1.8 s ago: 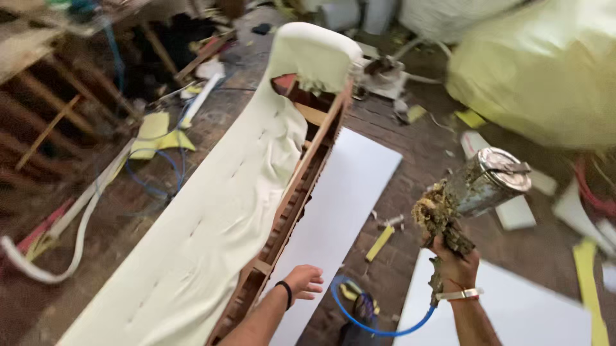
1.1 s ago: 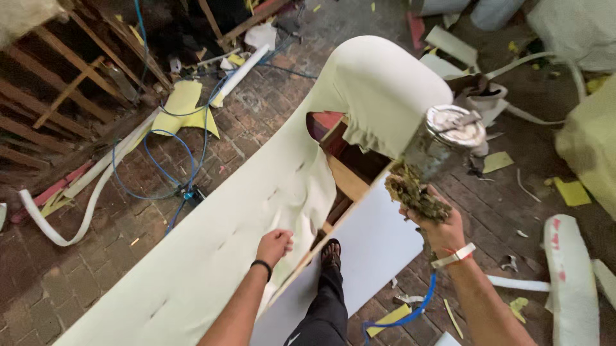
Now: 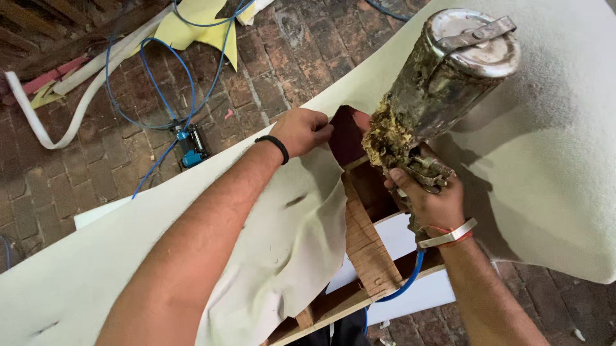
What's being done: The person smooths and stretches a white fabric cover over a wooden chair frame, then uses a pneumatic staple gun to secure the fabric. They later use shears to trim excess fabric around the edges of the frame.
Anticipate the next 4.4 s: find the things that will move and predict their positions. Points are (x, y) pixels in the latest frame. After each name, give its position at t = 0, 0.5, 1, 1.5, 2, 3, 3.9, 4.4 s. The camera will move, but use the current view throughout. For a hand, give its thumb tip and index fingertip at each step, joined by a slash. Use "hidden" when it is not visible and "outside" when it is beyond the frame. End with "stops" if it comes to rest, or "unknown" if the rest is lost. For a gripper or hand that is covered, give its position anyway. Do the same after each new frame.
glue-crusted metal spray gun: (424, 111) (431, 106) (428, 117) (436, 151) (453, 189) (463, 201) (455, 198) (463, 210)
blue air hose: (404, 286) (405, 289) (407, 290) (395, 302) (375, 334) (353, 325) (353, 327) (355, 332)
white fabric cover: (289, 197) (294, 192) (293, 193) (301, 196) (306, 197) (296, 192) (297, 193) (301, 195)
left hand: (329, 130)/(319, 133) (332, 127)/(324, 129) (304, 119)/(295, 107) (336, 130)/(327, 96) (346, 128)/(332, 88) (350, 94)/(366, 90) (354, 105)/(370, 102) (354, 118)/(372, 122)
right hand: (395, 172)/(402, 154) (399, 164)/(405, 155) (402, 177)/(407, 159) (400, 202)/(417, 190) (407, 234)/(436, 220) (387, 231)/(403, 231) (389, 236)/(412, 228) (398, 245)/(419, 240)

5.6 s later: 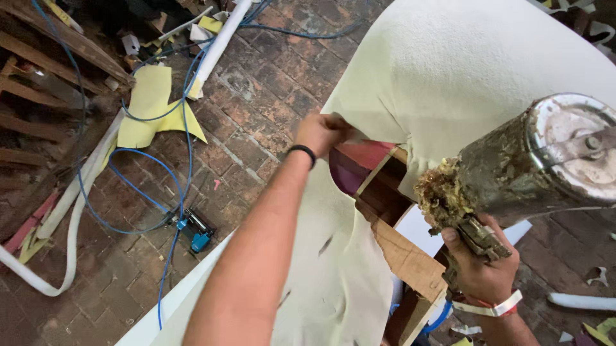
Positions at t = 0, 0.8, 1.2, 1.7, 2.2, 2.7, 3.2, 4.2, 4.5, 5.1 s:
glue-crusted metal spray gun: (496, 180) (479, 185) (474, 188) (439, 182) (446, 186) (443, 196) (450, 199) (470, 228) (451, 233) (478, 230)
blue air hose: (438, 322) (435, 323) (428, 329) (418, 328) (424, 335) (414, 340) (415, 344) outside outside outside
white fabric cover: (327, 223) (322, 226) (318, 230) (314, 245) (310, 237) (302, 243) (308, 241) (312, 255) (310, 265) (310, 265)
left hand: (345, 133)/(346, 129) (328, 152)/(309, 124) (325, 150)/(306, 127) (350, 199)/(320, 150) (344, 146)/(339, 146) (345, 163)/(335, 152) (376, 160)/(352, 155) (346, 192)/(309, 148) (331, 187)/(302, 148) (348, 197)/(308, 156)
right hand: (447, 231)/(464, 218) (435, 235)/(449, 225) (432, 237)/(448, 224) (409, 236)/(421, 229) (418, 240)/(430, 227) (415, 244)/(430, 229) (419, 247)/(434, 234) (436, 278)/(453, 262) (422, 282)/(433, 269) (441, 280)/(455, 266)

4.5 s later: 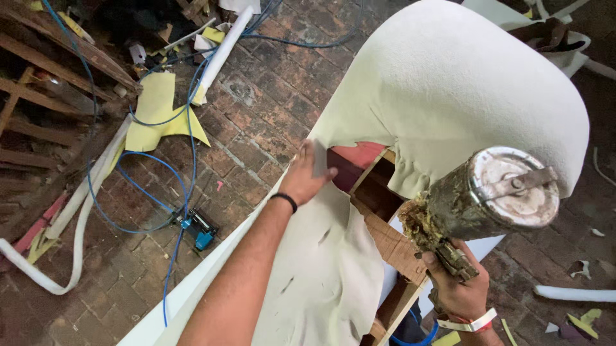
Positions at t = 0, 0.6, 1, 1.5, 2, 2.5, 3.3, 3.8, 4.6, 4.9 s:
glue-crusted metal spray gun: (452, 210) (477, 207) (468, 211) (463, 212) (545, 232) outside outside outside hidden outside
blue air hose: (419, 342) (425, 338) (423, 339) outside outside outside outside outside outside outside
left hand: (341, 173)/(313, 138) (357, 182)/(319, 145) (353, 181)/(323, 141) (355, 179)/(325, 131) (344, 194)/(313, 168) (381, 236)/(376, 222) (533, 189)/(522, 181) outside outside outside
right hand: (427, 255)/(437, 244) (445, 252)/(457, 241) (440, 257)/(451, 250) (433, 259)/(443, 250) (506, 287)/(530, 265) outside outside outside unknown

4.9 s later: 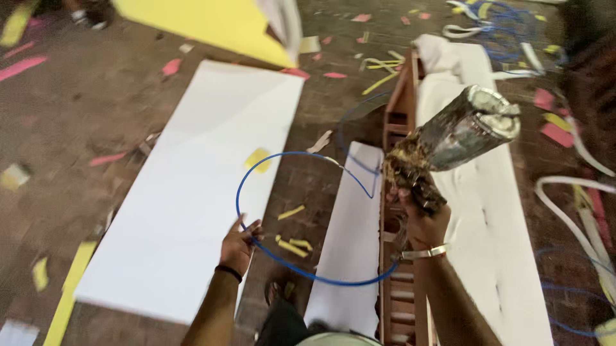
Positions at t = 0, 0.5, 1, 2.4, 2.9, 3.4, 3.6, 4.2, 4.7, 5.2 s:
glue-crusted metal spray gun: (435, 149) (445, 101) (456, 44) (556, 1) (599, 23) outside outside outside outside outside
blue air hose: (252, 240) (247, 135) (290, 39) outside (547, 20) (571, 95) (584, 123) outside outside outside
left hand: (250, 236)/(245, 214) (236, 96)/(241, 98) outside outside outside outside outside outside outside outside
right hand: (403, 190)/(406, 183) (407, 126)/(416, 125) (419, 64)/(428, 66) (517, 11)/(522, 13) (565, 28)/(573, 38) (592, 73)/(596, 87) outside outside outside outside

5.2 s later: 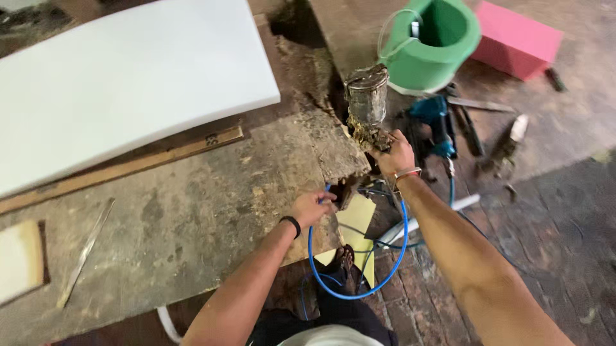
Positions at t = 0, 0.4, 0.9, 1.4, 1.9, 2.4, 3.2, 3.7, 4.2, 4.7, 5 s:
glue-crusted metal spray gun: (368, 113) (347, 106) (344, 106) (354, 104) (354, 104) (354, 104) (354, 104) hidden hidden hidden hidden
blue air hose: (329, 291) (337, 289) (342, 283) (344, 274) (392, 225) (392, 225) (392, 225) (392, 225) (392, 225) hidden hidden
left hand: (330, 208)/(333, 197) (322, 209)/(324, 196) (320, 200)/(325, 190) (321, 192)/(320, 185) (293, 167)/(310, 163) (255, 202)/(273, 199) outside outside outside outside outside
right hand: (369, 149)/(382, 138) (347, 133)/(363, 126) (345, 129)/(358, 106) (347, 138)/(365, 117) (334, 167)/(324, 151) (293, 217)/(287, 196) outside outside outside outside outside

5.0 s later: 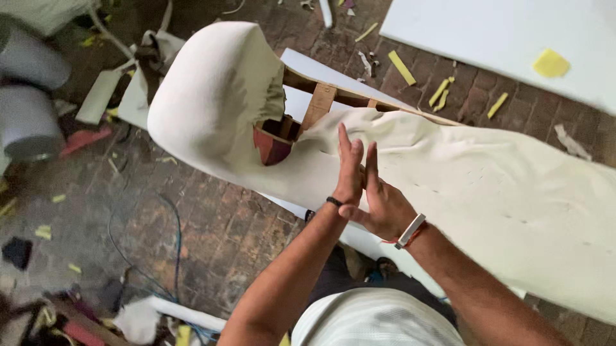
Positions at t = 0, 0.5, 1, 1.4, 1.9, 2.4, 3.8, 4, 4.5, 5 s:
left hand: (354, 144)/(341, 129) (361, 120)/(362, 113) (381, 120)/(454, 115) (363, 235)/(401, 158) (303, 149)/(336, 117) (160, 74)/(255, 81) (330, 257)/(341, 187) (322, 219)/(330, 151) (323, 241)/(333, 169) (309, 227)/(311, 154)
right hand: (340, 216)/(378, 145) (330, 200)/(391, 148) (437, 303)/(468, 216) (285, 305)/(417, 276) (221, 250)/(322, 232) (214, 159)/(274, 144) (332, 193)/(325, 174) (325, 203)/(323, 172) (330, 202)/(318, 170) (303, 185)/(294, 167)

